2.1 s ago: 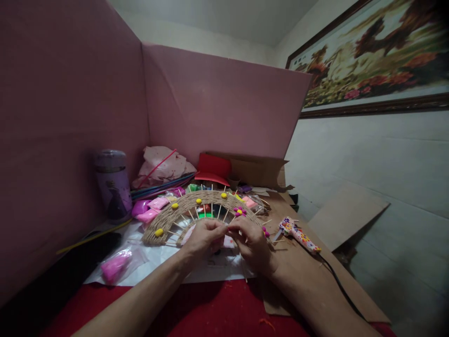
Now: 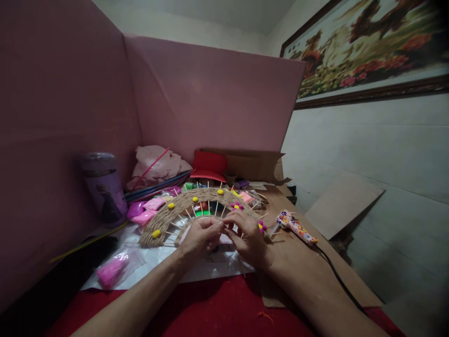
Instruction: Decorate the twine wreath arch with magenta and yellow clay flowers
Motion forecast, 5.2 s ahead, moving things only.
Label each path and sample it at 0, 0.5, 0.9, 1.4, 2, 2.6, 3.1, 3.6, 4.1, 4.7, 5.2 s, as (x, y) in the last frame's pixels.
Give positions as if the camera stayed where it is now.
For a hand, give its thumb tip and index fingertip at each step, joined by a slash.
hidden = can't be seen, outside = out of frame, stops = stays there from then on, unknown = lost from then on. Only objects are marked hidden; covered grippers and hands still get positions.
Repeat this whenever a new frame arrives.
small magenta clay piece: (224, 225) (224, 224) (224, 224) (222, 224) (220, 224) (220, 226) (220, 227) (215, 222) (218, 223) stops
left hand: (225, 222)/(222, 234) (224, 222)/(224, 232) (222, 221)/(223, 230) (219, 218)/(217, 233) (217, 216)/(217, 232) (219, 221)/(217, 235) (218, 219)/(216, 235) (212, 213)/(215, 231) (216, 215)/(214, 232) stops

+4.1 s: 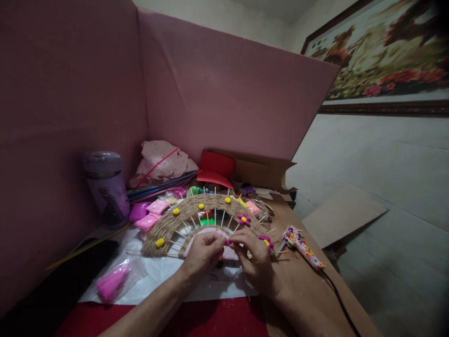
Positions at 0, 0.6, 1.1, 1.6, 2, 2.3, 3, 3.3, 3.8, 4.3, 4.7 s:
small magenta clay piece: (228, 242) (229, 243) (229, 243) (229, 241) (242, 199) (236, 196) (230, 196) stops
left hand: (228, 235)/(223, 251) (230, 236)/(225, 251) (229, 238)/(225, 252) (228, 234)/(226, 248) (227, 239)/(224, 238) (227, 217)/(229, 220) (218, 221)/(222, 223) stops
right hand: (235, 245)/(229, 243) (234, 247)/(228, 245) (233, 249)/(228, 245) (234, 246)/(229, 244) (244, 201)/(243, 202) (237, 196)/(236, 197) (230, 197)/(229, 197) (229, 197)/(228, 197) (236, 195)/(230, 196) (236, 197)/(228, 195) (236, 200)/(226, 195)

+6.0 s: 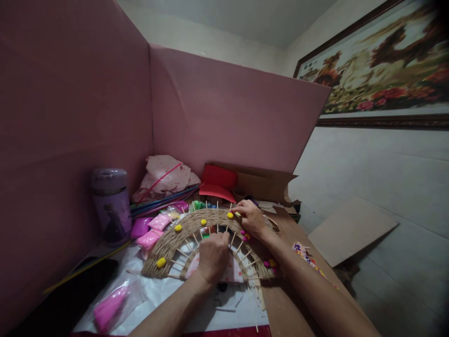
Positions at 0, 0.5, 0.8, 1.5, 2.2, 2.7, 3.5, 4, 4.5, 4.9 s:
small magenta clay piece: (234, 212) (234, 212) (233, 211) (234, 212) (233, 211) (232, 221) (228, 245) (236, 252) stops
left hand: (222, 241)/(226, 243) (222, 241)/(226, 243) (222, 241)/(225, 243) (222, 241)/(225, 243) (222, 241)/(226, 243) (221, 241)/(226, 243) (229, 239)/(227, 227) (238, 249)/(236, 246) (239, 252)/(234, 248) (238, 254)/(232, 248)
right hand: (239, 212)/(230, 211) (240, 213)/(231, 210) (239, 216)/(230, 211) (242, 215)/(232, 213) (238, 217)/(229, 212) (287, 270)/(282, 249) (229, 253)/(228, 244) (239, 256)/(236, 252) (238, 256)/(235, 252) (237, 259)/(234, 260)

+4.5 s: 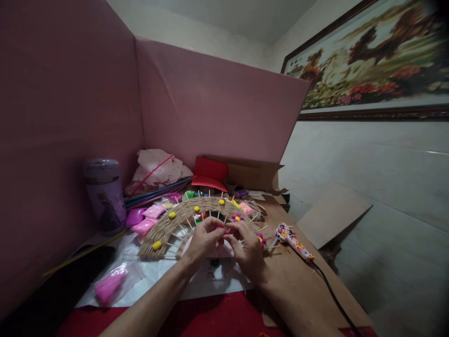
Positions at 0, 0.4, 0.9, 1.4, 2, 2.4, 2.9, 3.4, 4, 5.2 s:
left hand: (227, 229)/(224, 227) (226, 231)/(221, 227) (226, 228)/(220, 226) (226, 229)/(221, 224) (226, 230)/(223, 225) (226, 230)/(222, 225) (220, 222)/(219, 219) (226, 227)/(223, 224) (227, 223)/(225, 233) (229, 227)/(224, 240)
right hand: (227, 233)/(225, 231) (226, 237)/(223, 237) (228, 234)/(225, 230) (227, 235)/(223, 236) (227, 234)/(223, 236) (225, 236)/(225, 240) (232, 229)/(233, 228) (226, 235)/(222, 232) (231, 232)/(231, 232) (231, 234)/(228, 233)

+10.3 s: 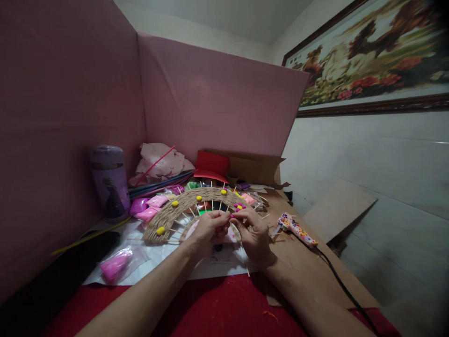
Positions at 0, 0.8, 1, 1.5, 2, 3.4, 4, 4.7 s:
small magenta clay piece: (232, 218) (230, 218) (230, 217) (229, 216) (232, 212) (227, 190) stops
left hand: (234, 214)/(227, 224) (232, 212)/(227, 221) (233, 214)/(227, 220) (232, 211)/(226, 220) (227, 210)/(225, 216) (210, 214)/(215, 217) stops
right hand: (233, 219)/(232, 220) (233, 219)/(232, 219) (235, 218)/(232, 218) (233, 219)/(231, 218) (235, 214)/(234, 214) (228, 191)/(228, 191) (233, 195)/(227, 194) (232, 194)/(229, 194)

